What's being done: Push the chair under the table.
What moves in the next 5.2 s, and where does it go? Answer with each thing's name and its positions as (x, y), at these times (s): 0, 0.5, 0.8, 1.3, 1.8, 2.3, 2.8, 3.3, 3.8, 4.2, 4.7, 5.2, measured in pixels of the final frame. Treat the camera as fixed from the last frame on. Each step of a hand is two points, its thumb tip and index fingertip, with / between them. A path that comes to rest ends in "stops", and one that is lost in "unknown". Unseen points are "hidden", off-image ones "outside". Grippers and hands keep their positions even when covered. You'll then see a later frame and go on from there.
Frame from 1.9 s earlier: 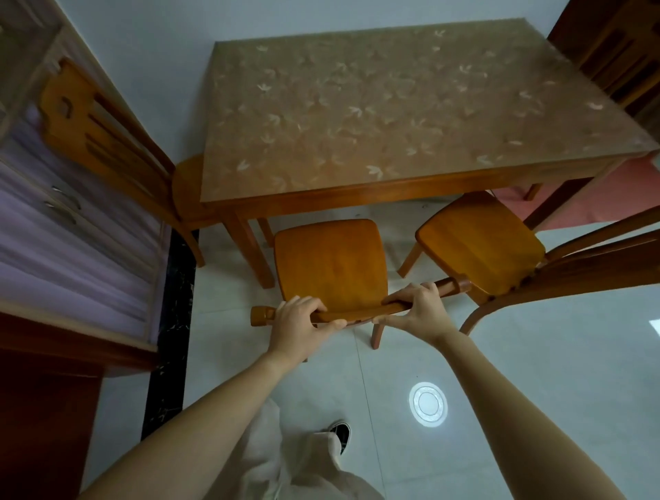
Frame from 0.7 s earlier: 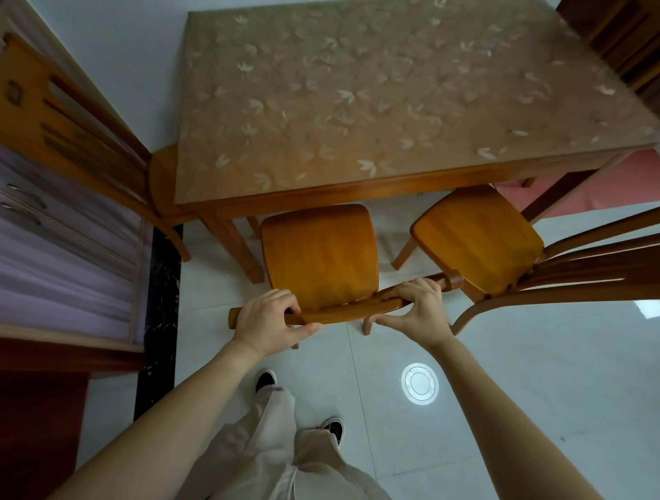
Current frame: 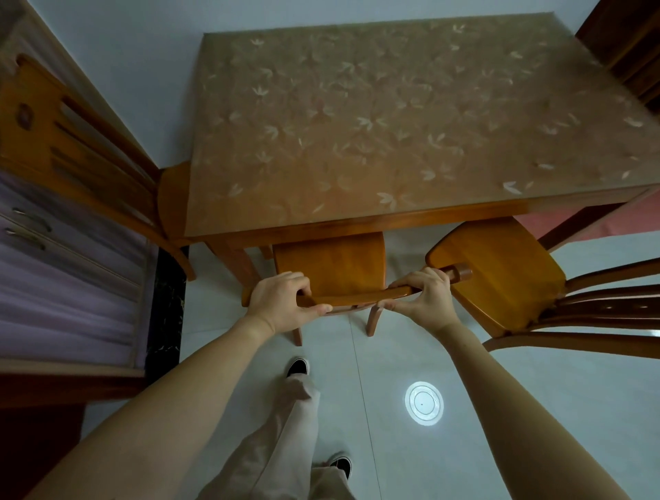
wooden slat-back chair: (335, 278) (341, 257) (344, 252) (346, 251) (344, 248) (344, 248) (344, 248) (344, 248) hidden hidden hidden hidden
wooden slat-back chair: (124, 196) (124, 196) (124, 196) (124, 196) (124, 196) (124, 196) (124, 196) (124, 196) (124, 196) (124, 196) (121, 174) (130, 167)
left hand: (330, 304)/(306, 299) (324, 246)/(301, 245) (324, 228)/(301, 227) (323, 227)/(306, 226) (304, 287)/(301, 250) (236, 426)/(237, 374) (39, 416)/(50, 376) outside outside outside outside (9, 119)/(3, 100)
right hand: (380, 298)/(391, 289) (370, 241)/(382, 239) (368, 223)/(380, 221) (367, 221)/(378, 216) (361, 280)/(374, 244) (307, 411)/(323, 359) (114, 383)/(142, 339) (5, 289)/(26, 255) (10, 168)/(26, 147) outside outside/(2, 127) outside/(11, 121)

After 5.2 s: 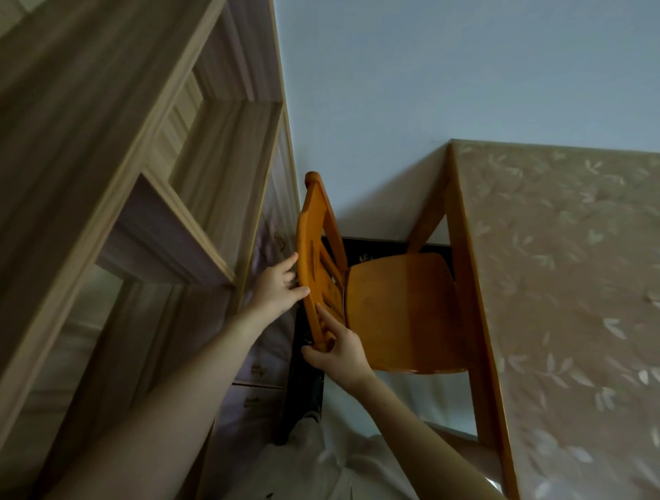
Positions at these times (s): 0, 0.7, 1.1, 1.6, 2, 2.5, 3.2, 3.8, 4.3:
wooden slat-back chair: (349, 294) (372, 273) (376, 255) (375, 253) (374, 259) (379, 248) (383, 238) (386, 241) (411, 270)
left hand: (309, 291)/(293, 254) (343, 252)/(331, 219) (346, 225)/(336, 195) (352, 216)/(338, 193) (355, 241)/(337, 216) (360, 230)/(343, 203) (367, 220)/(350, 194) (364, 224)/(354, 207) (410, 241)/(412, 203)
right hand: (304, 348)/(318, 301) (336, 299)/(352, 262) (333, 269)/(351, 237) (336, 268)/(353, 237) (347, 297)/(357, 260) (351, 280)/(363, 245) (356, 269)/(368, 238) (357, 269)/(369, 242) (451, 276)/(462, 243)

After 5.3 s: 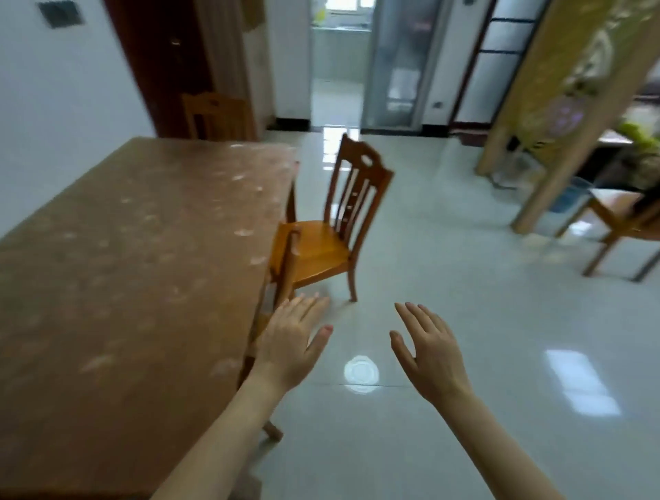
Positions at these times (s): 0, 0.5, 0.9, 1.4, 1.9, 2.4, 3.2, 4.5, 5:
wooden slat-back chair: (335, 232) (335, 232) (335, 232) (335, 232) (335, 232) (335, 232) (329, 220) (326, 210) (312, 214)
left hand: (331, 319)/(329, 299) (413, 292)/(411, 281) (427, 193)/(423, 189) (450, 166)/(444, 163) (419, 136)/(407, 137) (376, 128)/(363, 130) (378, 147)/(371, 153) (362, 150)/(362, 158) (343, 161)/(341, 168)
right hand: (395, 331)/(400, 310) (454, 318)/(461, 301) (459, 205)/(464, 192) (474, 169)/(474, 162) (428, 138)/(422, 132) (379, 126)/(367, 122) (368, 143)/(362, 148) (359, 142)/(351, 154) (341, 155)/(333, 163)

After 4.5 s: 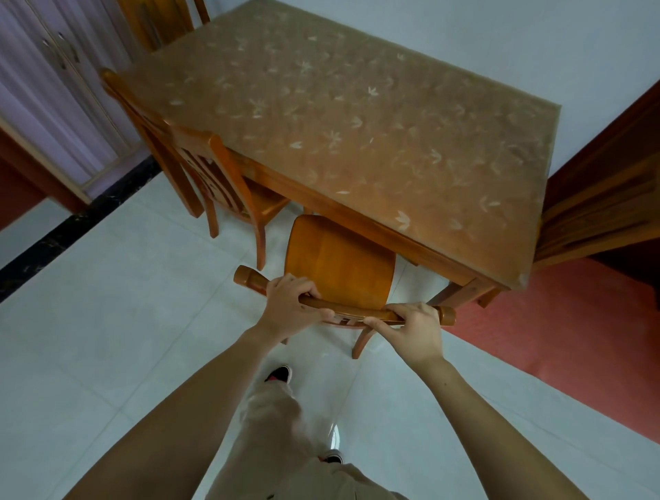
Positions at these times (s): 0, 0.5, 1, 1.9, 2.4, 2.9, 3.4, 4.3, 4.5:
wooden slat-back chair: (338, 289) (331, 260) (334, 236) (338, 218) stops
left hand: (335, 306)/(317, 301) (311, 247)/(300, 241) (312, 204)/(303, 198) (327, 190)/(319, 183) (341, 185)/(348, 169) (448, 352)/(457, 337) (590, 444)/(595, 422) outside outside
right hand: (369, 315)/(378, 318) (341, 258)/(352, 261) (338, 214)/(351, 224) (352, 200)/(364, 213) (375, 221)/(392, 210) (497, 416)/(504, 409) outside outside outside

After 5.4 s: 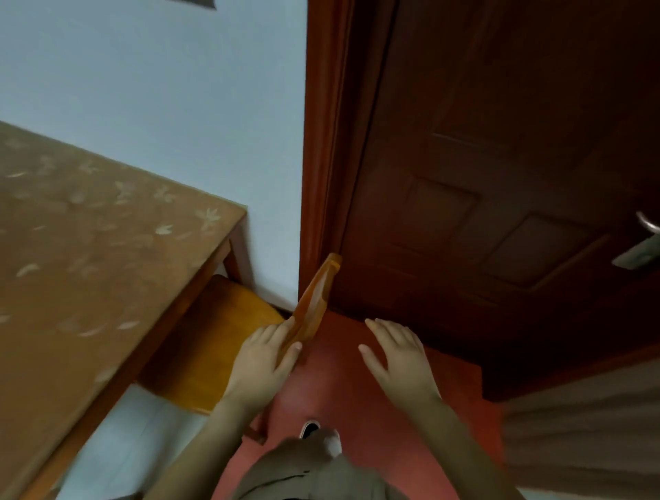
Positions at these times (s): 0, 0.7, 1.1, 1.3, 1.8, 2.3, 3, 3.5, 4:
wooden slat-back chair: (258, 330) (258, 330) (273, 323) (274, 322) (266, 314) (259, 308) (241, 302) (234, 293) (233, 293)
left hand: (299, 343)/(295, 320) (297, 320)/(274, 315) (315, 335)/(299, 350) (312, 332)/(300, 351) (296, 319)/(284, 340) (287, 306)/(274, 326) (256, 295)/(240, 323) (248, 279)/(233, 307) (247, 280)/(232, 307)
right hand: (364, 344)/(369, 317) (323, 315)/(294, 296) (326, 315)/(308, 309) (321, 314)/(310, 310) (306, 300)/(298, 297) (297, 281)/(288, 276) (270, 273)/(266, 269) (260, 254)/(255, 254) (259, 258)/(254, 255)

